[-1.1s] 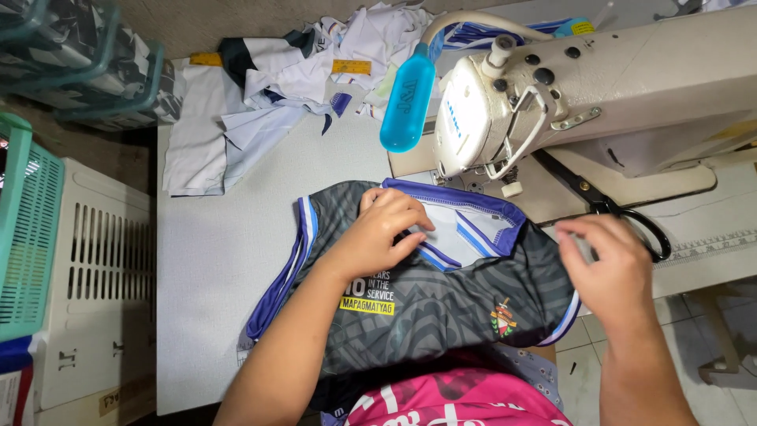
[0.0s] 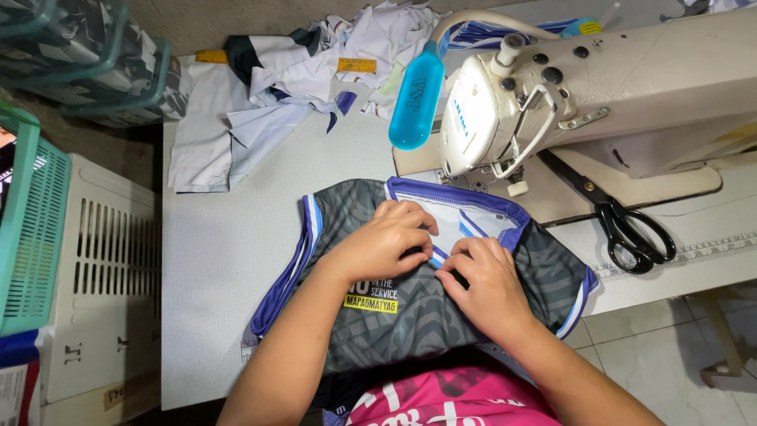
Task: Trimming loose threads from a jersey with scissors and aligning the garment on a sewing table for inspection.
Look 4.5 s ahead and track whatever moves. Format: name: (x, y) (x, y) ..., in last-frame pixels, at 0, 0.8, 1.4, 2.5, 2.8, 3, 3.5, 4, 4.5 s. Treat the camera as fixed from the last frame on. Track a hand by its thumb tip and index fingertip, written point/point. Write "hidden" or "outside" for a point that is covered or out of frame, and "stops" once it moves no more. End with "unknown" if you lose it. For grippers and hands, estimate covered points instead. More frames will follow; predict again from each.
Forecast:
left hand: (426, 260)/(422, 256) (408, 247)/(414, 237) (418, 251)/(419, 241) (421, 245)/(407, 238) (413, 234)/(404, 227) (406, 229)/(403, 222) (382, 220)/(395, 196) (381, 214)/(394, 180) (402, 235)/(414, 213)
right hand: (441, 273)/(449, 272) (441, 269)/(452, 272) (433, 280)/(452, 272) (440, 270)/(451, 273) (441, 271)/(448, 265) (441, 273)/(436, 258) (440, 278)/(432, 263) (443, 285)/(434, 267) (448, 281)/(442, 264)

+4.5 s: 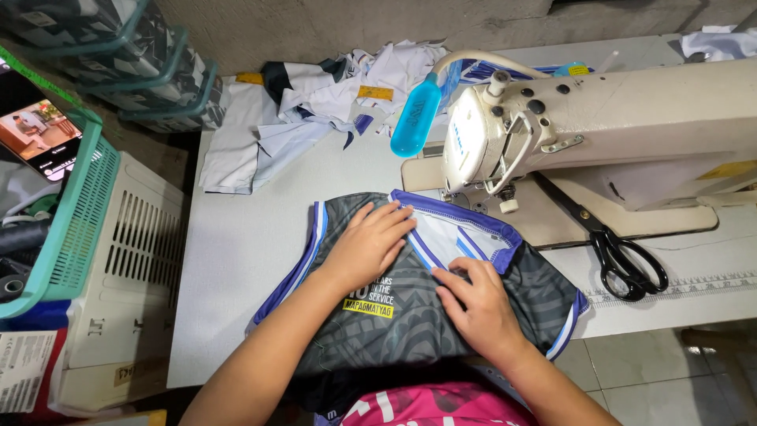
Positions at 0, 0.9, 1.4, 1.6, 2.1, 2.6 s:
left hand: (403, 242)/(415, 224) (439, 279)/(428, 268) (444, 271)/(437, 271) (443, 264)/(432, 269) (448, 269)/(438, 268) (448, 265)/(437, 262)
right hand: (441, 287)/(436, 270) (444, 290)/(449, 258) (445, 285)/(459, 283) (443, 284)/(460, 282) (450, 281)/(459, 277) (451, 278)/(451, 277)

